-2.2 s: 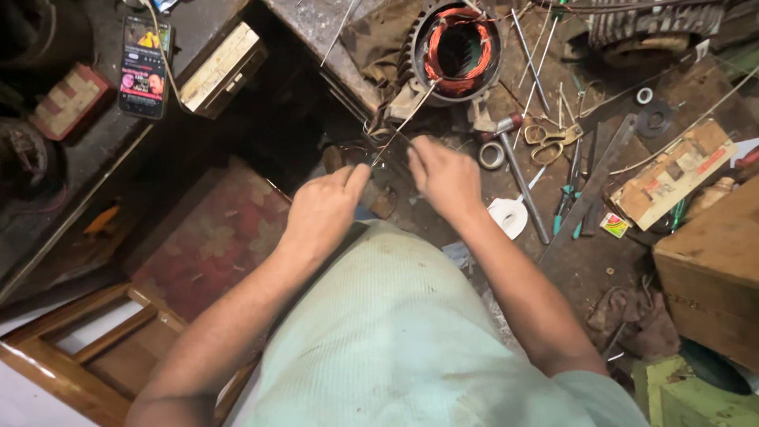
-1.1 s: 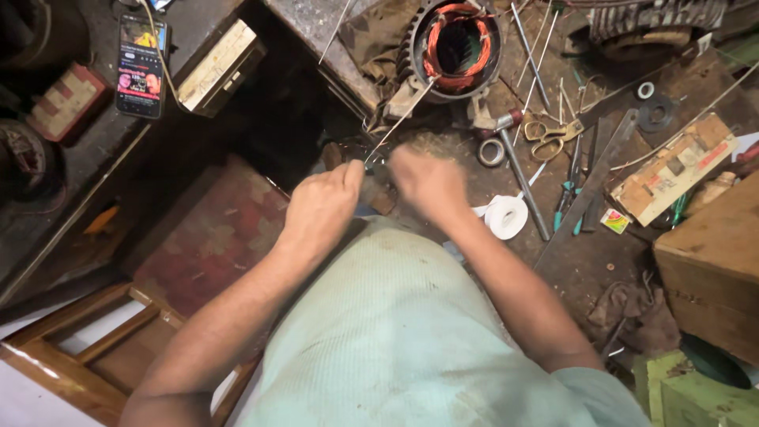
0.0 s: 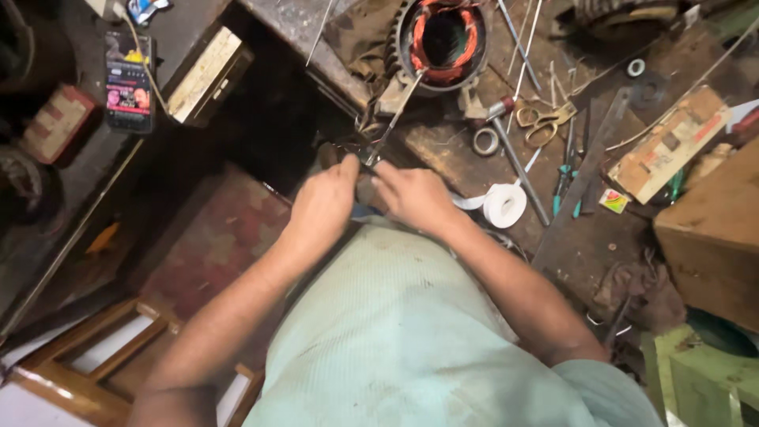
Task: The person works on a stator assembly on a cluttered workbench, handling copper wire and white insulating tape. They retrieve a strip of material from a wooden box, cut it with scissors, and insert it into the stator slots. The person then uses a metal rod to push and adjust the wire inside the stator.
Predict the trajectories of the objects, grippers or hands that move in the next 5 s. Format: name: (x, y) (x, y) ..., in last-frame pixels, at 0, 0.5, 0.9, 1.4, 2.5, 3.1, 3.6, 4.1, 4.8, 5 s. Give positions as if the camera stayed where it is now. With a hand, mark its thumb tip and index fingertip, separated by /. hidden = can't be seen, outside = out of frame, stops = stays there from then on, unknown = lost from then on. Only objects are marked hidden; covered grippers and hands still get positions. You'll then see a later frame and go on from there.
motor stator with copper windings: (441, 42) (441, 42) (441, 42) (441, 42) (441, 42) (441, 42) (430, 41) (413, 47) (424, 47) (424, 47)
thin dark scraping blade: (363, 164) (367, 148) (373, 152) (361, 153) (365, 171) (561, 125) (552, 138) stops
copper lead wire with white sleeve: (393, 119) (387, 115) (394, 117) (388, 115) (385, 115) (385, 131) (385, 131) (385, 131) (488, 71) (477, 98)
left hand: (359, 176)/(354, 174) (336, 182)/(346, 166) (356, 185)/(358, 173) (341, 183)/(348, 170) (347, 182)/(353, 169) (351, 13)/(351, 17) outside/(457, 6) (354, 43)/(364, 36) (360, 126)/(393, 105) (379, 125)/(412, 117)
right hand: (382, 169)/(388, 161) (385, 165)/(393, 159) (387, 163)/(393, 159) (383, 160)/(391, 155) (382, 174)/(385, 166) (519, 151)/(545, 136) (350, 129)/(441, 105) (478, 112)/(487, 56) (505, 76)/(510, 64) (482, 104)/(485, 89)

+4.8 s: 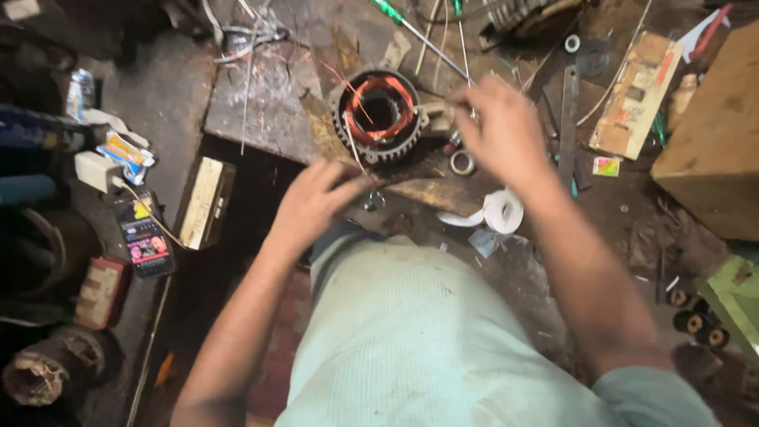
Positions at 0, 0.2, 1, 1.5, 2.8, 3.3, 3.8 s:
copper lead wire with white sleeve: (441, 107) (441, 131) (431, 162) (403, 174) (388, 177) (397, 165) (398, 162)
left hand: (349, 202)/(370, 177) (365, 196)/(390, 179) (325, 190)/(343, 181) (373, 156)/(374, 139) (377, 150)/(382, 141) stops
right hand: (456, 114)/(456, 102) (446, 144)/(443, 129) (415, 180)/(421, 170) (384, 181)/(391, 173) (406, 180)/(391, 168) (382, 164)/(386, 163) (384, 180)/(386, 155)

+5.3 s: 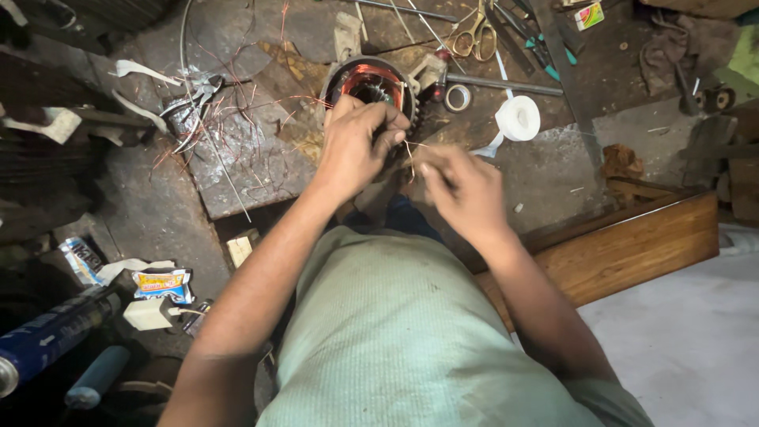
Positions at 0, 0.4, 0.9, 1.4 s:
right hand: (429, 167)/(425, 163) (431, 152)/(417, 153) (416, 140)/(406, 144) (436, 174)/(434, 159)

